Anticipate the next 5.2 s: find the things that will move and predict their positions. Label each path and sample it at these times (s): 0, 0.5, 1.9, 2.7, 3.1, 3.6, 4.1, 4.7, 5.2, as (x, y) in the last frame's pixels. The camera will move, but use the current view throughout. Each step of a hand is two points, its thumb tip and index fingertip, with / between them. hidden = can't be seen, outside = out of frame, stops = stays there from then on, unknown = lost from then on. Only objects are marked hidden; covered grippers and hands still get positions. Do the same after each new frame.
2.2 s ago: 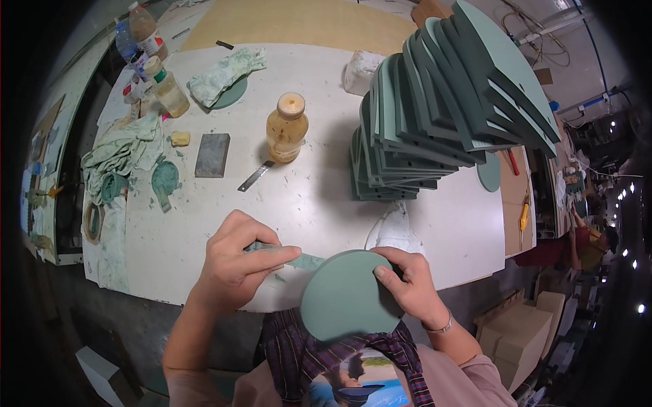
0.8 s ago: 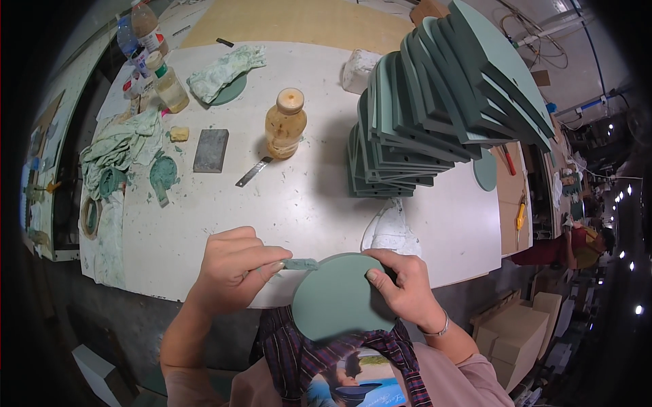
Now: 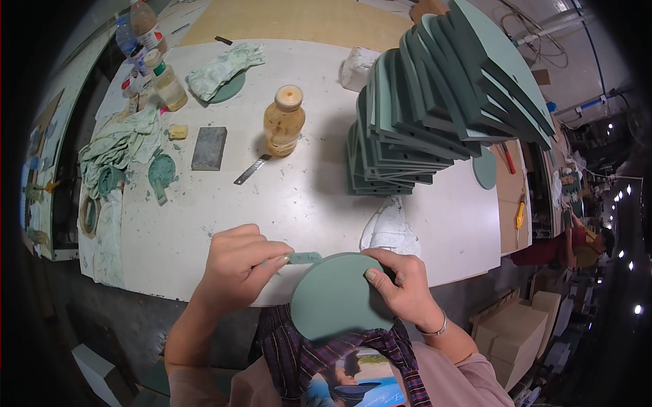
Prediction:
rounded green board: (339, 296) (339, 297) (347, 287) (348, 281) stops
putty-covered scraper blade: (295, 258) (300, 255) (155, 191) (149, 178) (151, 173) stops
left hand: (283, 256)/(288, 252) (286, 257)/(291, 252) (153, 189)/(154, 182) (146, 177)/(147, 175) (146, 174)/(147, 172) (145, 175)/(147, 173) (146, 175)/(147, 173) (148, 176)/(153, 174) (150, 174)/(154, 174)
right hand: (368, 271)/(365, 256) (365, 272)/(362, 257) (374, 263)/(370, 249) (372, 257)/(370, 247) (371, 254)/(370, 247) (370, 256)/(368, 244) stops

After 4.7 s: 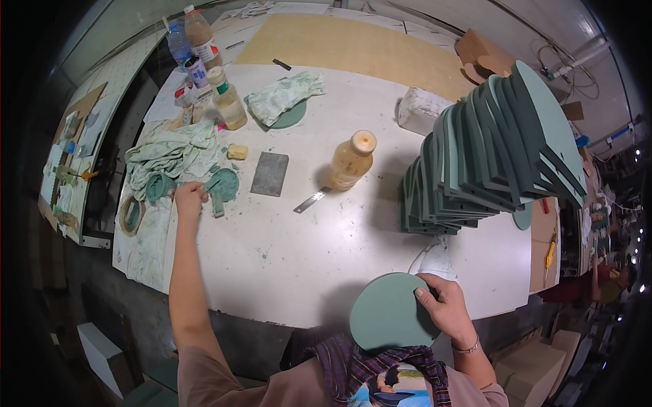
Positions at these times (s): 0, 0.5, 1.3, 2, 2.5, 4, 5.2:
rounded green board: (392, 311) (393, 310) (392, 310) (391, 310) (390, 311) (391, 311) (394, 328)
putty-covered scraper blade: (207, 187) (209, 185) (210, 185) (210, 187) (210, 186) (211, 186) (350, 296)
left hand: (202, 187)/(207, 186) (205, 186)/(208, 186) (205, 187)/(207, 185) (206, 188)/(207, 191) (206, 188)/(210, 191) (208, 188)/(212, 185) (333, 294)/(359, 292)
right hand: (416, 291)/(415, 279) (417, 290)/(416, 278) (416, 290)/(415, 278) (416, 291)/(415, 278) (415, 291)/(415, 278) (416, 292)/(416, 278) (414, 306)/(409, 292)

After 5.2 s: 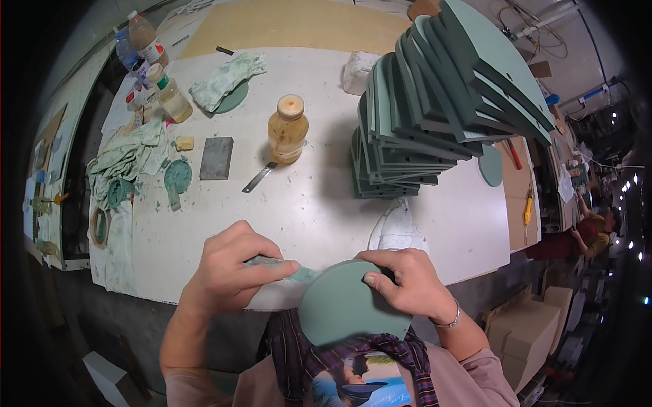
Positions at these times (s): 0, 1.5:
putty-covered scraper blade: (289, 271) (305, 258)
left hand: (273, 271)/(296, 265) (283, 259)/(313, 258)

